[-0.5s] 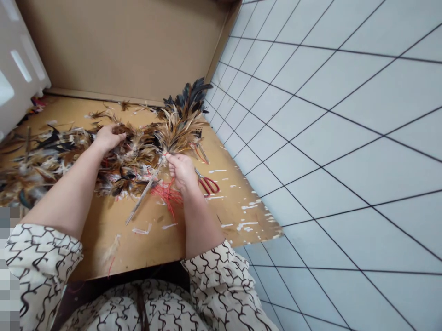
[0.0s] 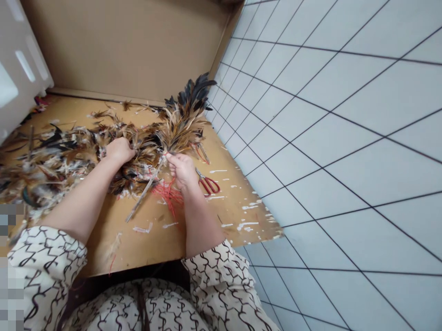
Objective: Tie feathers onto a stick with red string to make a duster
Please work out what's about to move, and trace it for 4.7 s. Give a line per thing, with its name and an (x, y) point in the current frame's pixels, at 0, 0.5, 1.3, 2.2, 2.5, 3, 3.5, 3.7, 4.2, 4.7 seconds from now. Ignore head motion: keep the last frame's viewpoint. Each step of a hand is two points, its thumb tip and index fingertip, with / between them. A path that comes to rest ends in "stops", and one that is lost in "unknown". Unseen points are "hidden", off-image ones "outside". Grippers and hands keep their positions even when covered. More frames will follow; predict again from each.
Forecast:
brown and black feather duster: (180, 128) (180, 125) (171, 124) (174, 123) (176, 121) (180, 121) (184, 123) (185, 124) (189, 131) (176, 121)
red tying string: (170, 193) (169, 193) (165, 194) (163, 195) (165, 195) (164, 194) (163, 195) (159, 191) (164, 195) (163, 193)
brown feather tuft with dark tip: hidden (134, 108) (154, 142) hidden hidden hidden hidden hidden hidden hidden
left hand: (135, 152)/(131, 151) (135, 136)/(137, 136) (153, 168)/(149, 165) (150, 166)/(148, 170) (156, 162)/(152, 163) (157, 161)/(154, 172) (151, 160)/(152, 164) (150, 160)/(150, 162) (158, 166)/(162, 157) (153, 159)/(161, 162)
right hand: (163, 152)/(174, 162) (160, 152)/(173, 163) (151, 154)/(165, 166) (147, 155)/(159, 168) (152, 153)/(163, 166) (152, 150)/(162, 165) (154, 152)/(158, 163) (152, 153)/(156, 166) (161, 152)/(162, 169) (155, 151)/(163, 170)

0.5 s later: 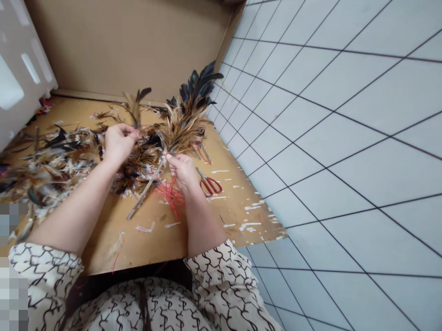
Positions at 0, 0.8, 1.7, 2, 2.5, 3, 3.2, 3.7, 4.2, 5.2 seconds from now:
brown and black feather duster: (182, 126) (173, 124) (176, 124) (178, 121) (182, 122) (186, 124) (186, 124) (191, 132) (178, 121) (186, 129)
red tying string: (171, 193) (167, 193) (165, 195) (167, 194) (166, 194) (165, 195) (161, 191) (166, 195) (165, 193) (177, 192)
brown feather tuft with dark tip: (136, 109) (156, 143) hidden hidden hidden hidden hidden hidden hidden hidden
left hand: (137, 136)/(139, 137) (155, 168)/(151, 166) (152, 167)/(150, 170) (157, 162)/(154, 163) (159, 162)/(156, 172) (153, 161)/(154, 165) (152, 161)/(152, 162) (160, 166)/(163, 158) (155, 159)/(162, 163) (128, 148)/(129, 148)
right hand: (162, 152)/(175, 163) (153, 154)/(167, 166) (149, 156)/(161, 168) (154, 153)/(165, 166) (154, 151)/(164, 166) (156, 153)/(160, 164) (154, 154)/(158, 166) (163, 152)/(164, 169) (157, 151)/(165, 170) (166, 153)/(174, 167)

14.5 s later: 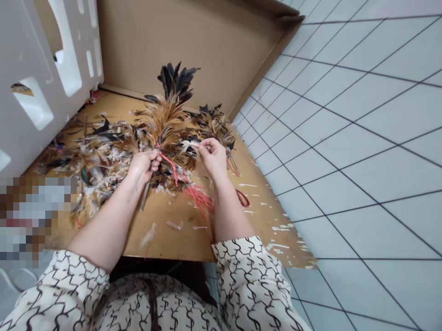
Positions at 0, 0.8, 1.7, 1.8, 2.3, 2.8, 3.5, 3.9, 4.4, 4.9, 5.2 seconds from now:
brown and black feather duster: (166, 120) (194, 129) (186, 121) (189, 121) (216, 122) (221, 130) (214, 122) (217, 129) (229, 132) (238, 114) (244, 111)
red tying string: (172, 167) (186, 179) (202, 193) (204, 195) (186, 186) (187, 190) (187, 192) (190, 195) (220, 208) (197, 198) (204, 201)
tan feather tuft with white base: (193, 144) (179, 160) (177, 150) (179, 150) hidden hidden hidden hidden hidden hidden hidden
left hand: (158, 152)/(158, 154) (174, 162)/(177, 164) (168, 153)/(170, 158) (169, 155)/(172, 158) (175, 160)/(183, 158) (180, 163)/(187, 160) (185, 160)/(184, 161) (181, 164)/(187, 166) (185, 163)/(189, 165) (191, 167)/(199, 165) (200, 166)/(207, 163)
right hand: (197, 147)/(199, 147) (182, 155)/(178, 159) (170, 160)/(168, 164) (170, 160)/(168, 165) (178, 158)/(178, 165) (183, 156)/(183, 168) (183, 158)/(186, 170) (183, 163)/(185, 170) (189, 160)/(192, 174) (197, 161)/(199, 170) (204, 159)/(205, 164)

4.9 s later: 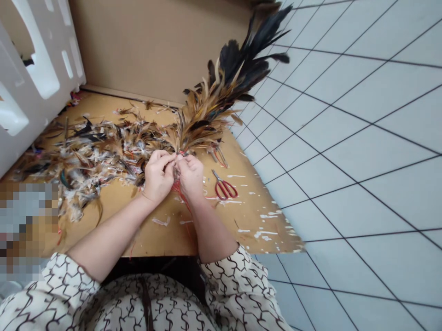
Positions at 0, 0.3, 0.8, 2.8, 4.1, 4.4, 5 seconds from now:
brown and black feather duster: (211, 103) (215, 99) (225, 113) (206, 121) (201, 127) stops
red tying string: (179, 190) (186, 193) (203, 193) (191, 205) (188, 203) (187, 203) (190, 201)
small brown feather tuft: hidden hidden (177, 158) (183, 149) hidden hidden hidden
left hand: (171, 160)/(179, 158) (179, 158)/(187, 155) (169, 156)/(176, 157) (176, 158)/(179, 159) (186, 160)/(179, 164) (181, 159)/(178, 169) (172, 158)/(172, 168)
right hand: (176, 154)/(179, 163) (183, 151)/(184, 156) (200, 151)/(203, 159) (182, 156)/(184, 160) (179, 156)/(181, 160) (178, 158)/(180, 162) (179, 160)/(177, 166)

